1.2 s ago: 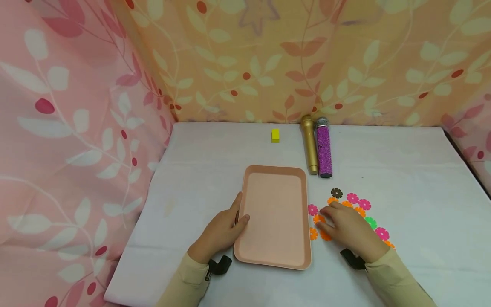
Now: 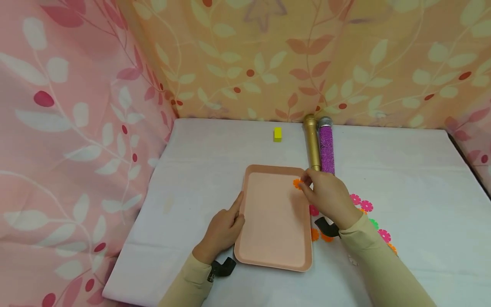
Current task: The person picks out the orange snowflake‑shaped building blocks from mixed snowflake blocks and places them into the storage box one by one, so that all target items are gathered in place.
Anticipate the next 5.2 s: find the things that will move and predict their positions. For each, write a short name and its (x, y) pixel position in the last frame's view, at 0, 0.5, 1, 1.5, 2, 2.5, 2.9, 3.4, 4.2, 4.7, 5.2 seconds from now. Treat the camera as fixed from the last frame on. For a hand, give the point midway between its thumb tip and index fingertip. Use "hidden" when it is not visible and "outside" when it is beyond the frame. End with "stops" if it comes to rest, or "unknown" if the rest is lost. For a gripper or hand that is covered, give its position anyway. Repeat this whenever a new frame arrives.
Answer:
orange snowflake block: (298, 183) (277, 176) (259, 177) (253, 177) stops
right hand: (302, 186) (278, 177) (261, 178) (257, 178) (257, 178) (258, 180) (273, 175) (306, 192) (311, 236) (314, 236) (319, 227)

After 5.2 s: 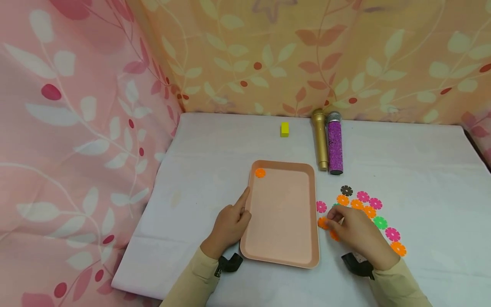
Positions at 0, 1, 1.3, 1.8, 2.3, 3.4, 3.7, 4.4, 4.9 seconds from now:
orange snowflake block: (323, 223) (309, 185) (293, 180) (274, 177) (265, 178) (259, 183) stops
right hand: (327, 225) (314, 187) (298, 183) (278, 178) (266, 179) (263, 184) (264, 184) (265, 184) (268, 180)

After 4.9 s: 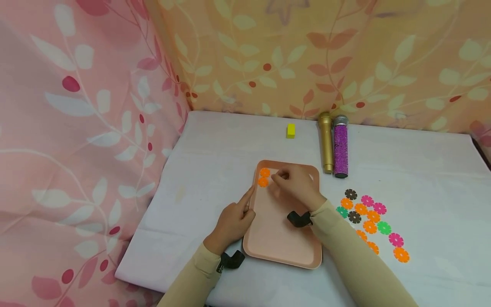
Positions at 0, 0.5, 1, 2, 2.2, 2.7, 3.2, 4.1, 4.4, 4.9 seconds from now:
orange snowflake block: (339, 235) (339, 235) (339, 235) (339, 235) (339, 235) (340, 235) (332, 229) (319, 194) (305, 188) (285, 185)
right hand: (272, 180) (288, 191) (304, 202) (335, 232) (337, 239) (340, 240) (333, 232) (321, 194) (308, 190) (287, 188)

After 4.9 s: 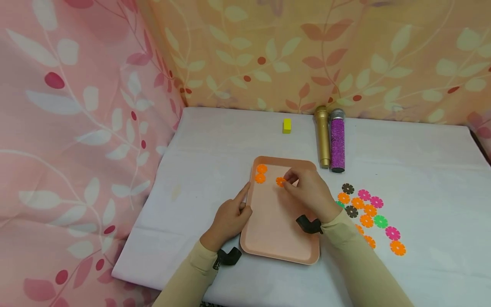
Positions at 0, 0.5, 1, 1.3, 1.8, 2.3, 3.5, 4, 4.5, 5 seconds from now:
orange snowflake block: (281, 182) (266, 183) (260, 185) (260, 186) stops
right hand: (283, 184) (269, 184) (262, 186) (262, 187) (261, 188) (261, 189) (263, 192) (288, 194) (323, 191) (345, 198)

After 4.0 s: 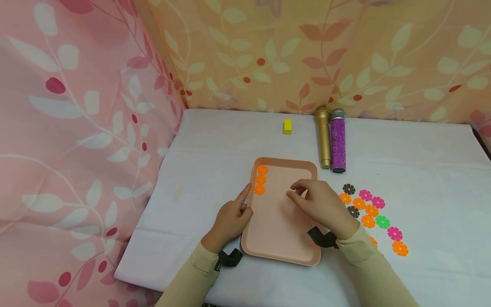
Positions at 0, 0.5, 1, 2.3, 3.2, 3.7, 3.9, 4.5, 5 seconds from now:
orange snowflake block: (345, 199) (345, 199) (345, 199) (342, 197) (317, 184) (294, 184) (283, 185) (264, 192) (260, 198)
right hand: (289, 195) (324, 192) (346, 198) (348, 201) (321, 187) (298, 188) (288, 188) (268, 194) (262, 200)

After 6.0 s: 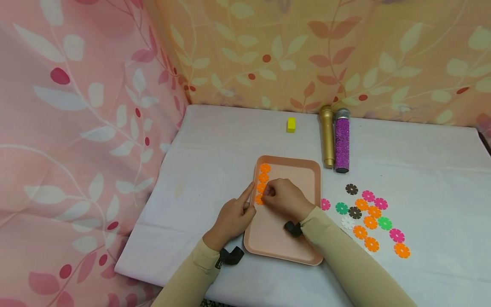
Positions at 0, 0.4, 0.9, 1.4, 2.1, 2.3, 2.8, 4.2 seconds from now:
orange snowflake block: (360, 232) (360, 232) (360, 232) hidden hidden hidden (360, 232) (335, 215)
right hand: (263, 200) (264, 199) (271, 193) (294, 198) (330, 210) (341, 215) (362, 232) (339, 220)

